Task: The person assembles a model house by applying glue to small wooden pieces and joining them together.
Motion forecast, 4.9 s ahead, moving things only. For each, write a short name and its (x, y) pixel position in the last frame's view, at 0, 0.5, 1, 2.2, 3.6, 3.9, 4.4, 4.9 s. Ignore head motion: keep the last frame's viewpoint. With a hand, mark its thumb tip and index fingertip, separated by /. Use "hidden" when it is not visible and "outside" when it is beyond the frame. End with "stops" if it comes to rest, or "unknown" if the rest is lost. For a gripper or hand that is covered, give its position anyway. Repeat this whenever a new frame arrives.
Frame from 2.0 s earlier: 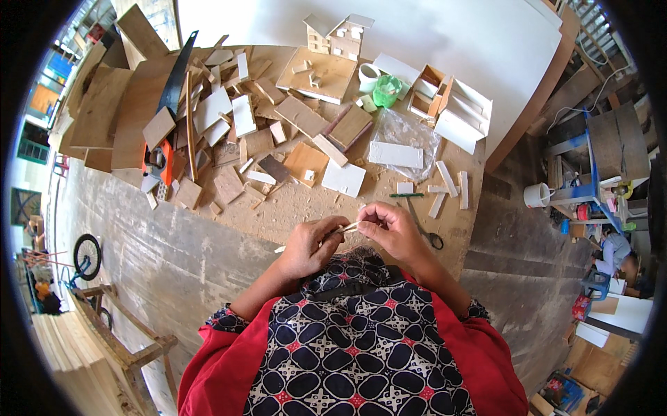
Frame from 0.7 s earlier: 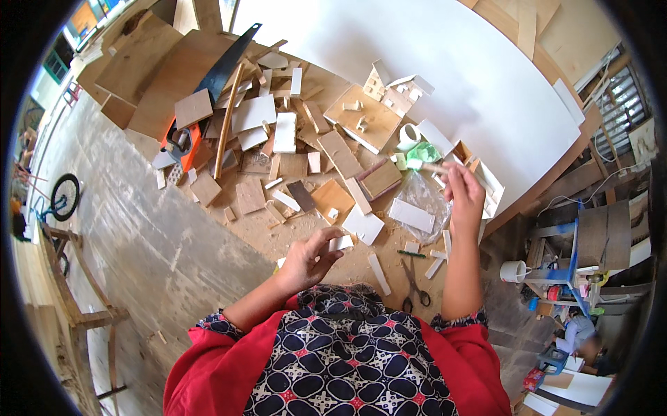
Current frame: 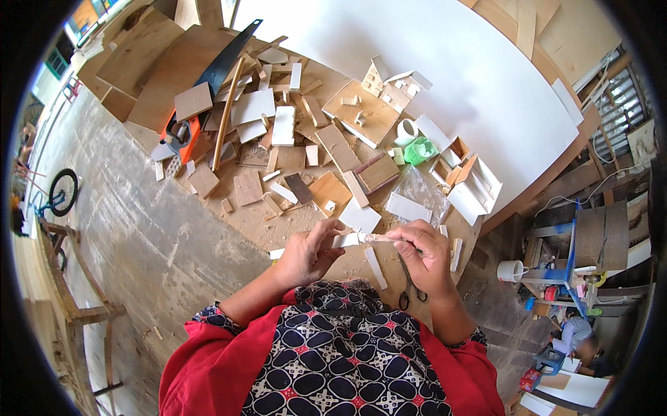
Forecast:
long white-faced wooden strip: (315, 246) (321, 263) (322, 263) (318, 246) (314, 251) stops
wooden glue applicator stick: (381, 238) (371, 257) (376, 260) (387, 235) (377, 242) (377, 243) (379, 247) (439, 145)
left hand: (340, 251)/(340, 228) (343, 262)/(352, 263) (348, 259)/(349, 268) (342, 242)/(343, 223) (342, 249)/(342, 231) (347, 247)/(343, 236) (346, 248)/(337, 245) (333, 243)/(332, 239)
right hand: (395, 241)/(393, 233) (394, 256)/(387, 252) (405, 266)/(390, 264) (412, 237)/(405, 230) (390, 241)/(388, 236) (386, 241)/(383, 237) (396, 240)/(390, 238) (445, 146)/(445, 142)

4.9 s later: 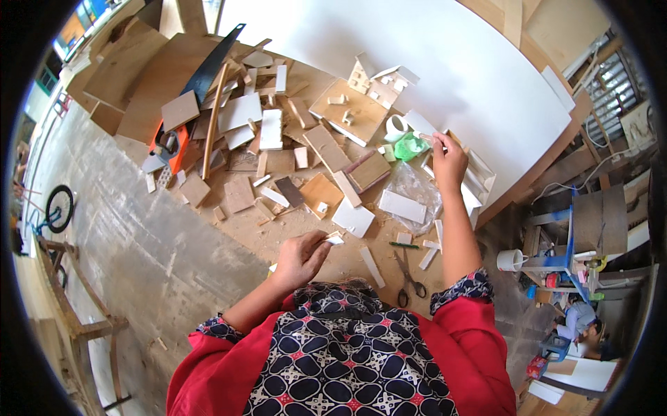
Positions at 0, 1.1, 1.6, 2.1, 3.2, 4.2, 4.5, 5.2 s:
long white-faced wooden strip: (307, 253) (289, 254) (299, 251) (297, 258) (302, 259) (300, 252) (308, 257) (312, 261)
tiny wooden piece: (322, 208) (320, 209) (324, 224) (329, 242) (329, 244) (337, 238) stops
left hand: (326, 246)/(325, 241) (298, 236)/(311, 242) (308, 235)/(320, 245) (315, 239)/(322, 254) (321, 250)/(326, 263) (331, 248)/(326, 248) (327, 246)/(328, 258) (324, 255)/(330, 269)
right hand: (434, 140)/(434, 136) (323, 214)/(321, 206) (332, 224)/(327, 217) (337, 236)/(334, 233) (339, 253)/(330, 236) (340, 247)/(338, 237) (338, 256)/(332, 238) (346, 249)/(342, 228)

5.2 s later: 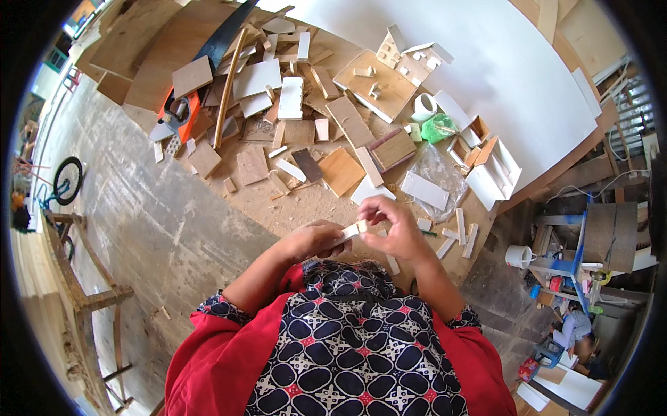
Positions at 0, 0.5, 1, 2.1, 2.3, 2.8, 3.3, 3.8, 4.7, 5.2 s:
long white-faced wooden strip: (327, 241) (319, 235) (316, 236) (325, 256) (329, 242) (352, 233) (346, 249) (340, 254) (341, 249) (346, 262)
left hand: (341, 236)/(345, 251) (349, 235)/(343, 239) (350, 241)/(347, 238) (348, 230)/(356, 244) (341, 226)/(348, 235) (336, 239)/(332, 238) (357, 263)/(365, 250) (357, 267)/(348, 263) (355, 263)/(361, 249) (363, 254)/(360, 273)
right hand: (365, 232)/(363, 209) (358, 236)/(360, 230) (361, 237)/(367, 238) (355, 227)/(359, 243) (363, 220)/(365, 234) (374, 239)/(381, 238) (370, 262)/(383, 259) (369, 266)/(381, 266) (385, 270)/(383, 250) (376, 265)/(373, 240)

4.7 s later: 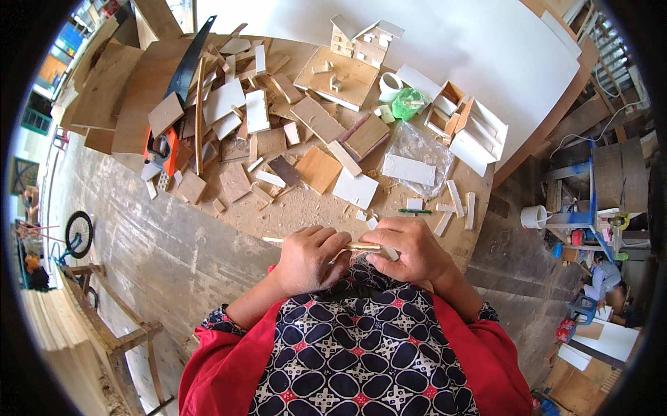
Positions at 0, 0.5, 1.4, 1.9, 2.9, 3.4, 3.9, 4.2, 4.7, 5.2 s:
long white-faced wooden strip: (325, 244) (334, 257) (329, 246) (336, 252) (372, 250) (378, 258) (370, 259) (438, 184) (442, 157) (450, 171)
left hand: (344, 256)/(345, 242) (349, 246)/(351, 265) (353, 239)/(343, 250) (359, 254)/(351, 256) (401, 261)/(390, 260) (402, 259)/(388, 272) (396, 267)/(387, 262) (352, 224)/(358, 195) (301, 263)/(303, 244) (297, 248)/(298, 240)
right hand: (373, 259)/(366, 239) (364, 255)/(356, 230) (363, 240)/(360, 234) (369, 258)/(385, 258) (411, 260)/(406, 268) (406, 266)/(405, 268) (407, 267)/(402, 262) (463, 216)/(457, 214) (466, 184)/(469, 177) (423, 199)/(424, 189)

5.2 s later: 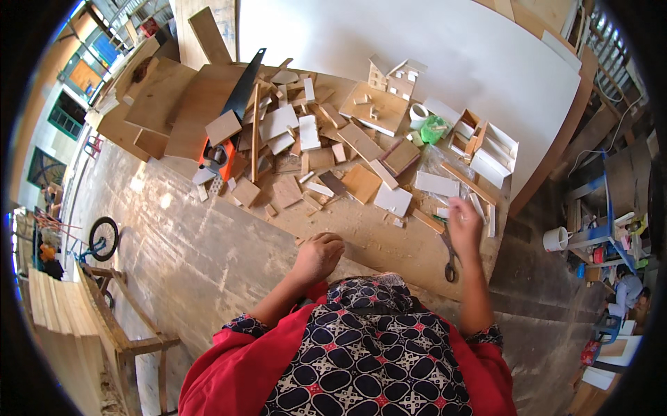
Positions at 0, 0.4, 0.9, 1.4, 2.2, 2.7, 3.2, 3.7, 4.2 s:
small white wooden bar: (320, 189) (322, 188) (390, 198) (463, 203) (467, 189) hidden hidden hidden hidden
dark brown and white tile: (332, 183) (332, 183) (332, 183) (333, 187) (384, 195) (440, 176) (445, 162) stops
brown plywood rectangle: (287, 191) (287, 191) (287, 191) (287, 191) (287, 191) (287, 191) (287, 191) (287, 191) (284, 177)
left hand: (341, 252)/(342, 245) (303, 243)/(300, 240) (288, 225)/(286, 222) (334, 204)/(337, 185) (383, 184)/(385, 184) (370, 206)/(373, 204) (340, 224)/(342, 225) (302, 211)/(291, 177) (277, 181)/(290, 173)
right hand: (451, 208)/(451, 200) (328, 195)/(331, 190) (391, 195)/(393, 191) (463, 204)/(464, 199) (391, 197)/(391, 190) (443, 178)/(444, 172) (432, 169)/(432, 159) (376, 214)/(384, 220) (329, 199)/(334, 182)

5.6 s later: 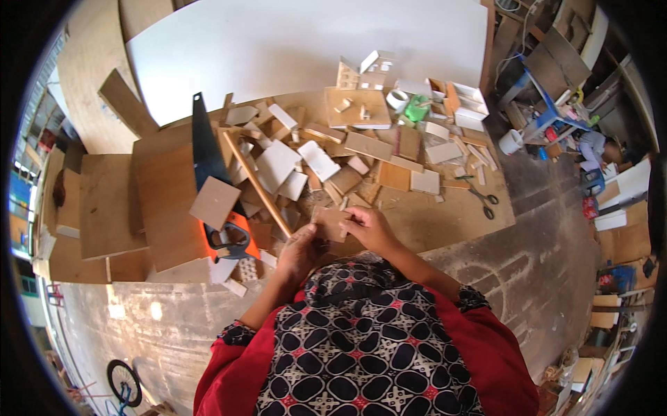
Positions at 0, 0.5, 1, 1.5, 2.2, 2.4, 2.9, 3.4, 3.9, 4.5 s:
white rectangular panel: (318, 160) (318, 160) (318, 160) (322, 168) (346, 158) stops
light brown plywood square: (215, 203) (215, 203) (215, 203) (215, 203) (215, 203) (215, 203) (215, 203) (217, 201) (260, 198) (328, 213)
left hand: (309, 227)/(321, 224) (315, 222)/(330, 215) (323, 229)/(326, 220) (329, 230)/(317, 218) (334, 232)/(325, 218) (334, 232)/(325, 220) (327, 233)/(315, 214) (240, 225)/(197, 199) (282, 223)/(240, 186) (344, 237)/(316, 199)
right hand: (342, 220)/(338, 216) (343, 219)/(340, 232) (380, 173)/(378, 168) (333, 191)/(322, 158) (349, 154)/(341, 142) (329, 143)/(331, 133) (322, 150)/(315, 132) (330, 195)/(321, 188) (343, 188)/(346, 187) (268, 138)/(270, 130)

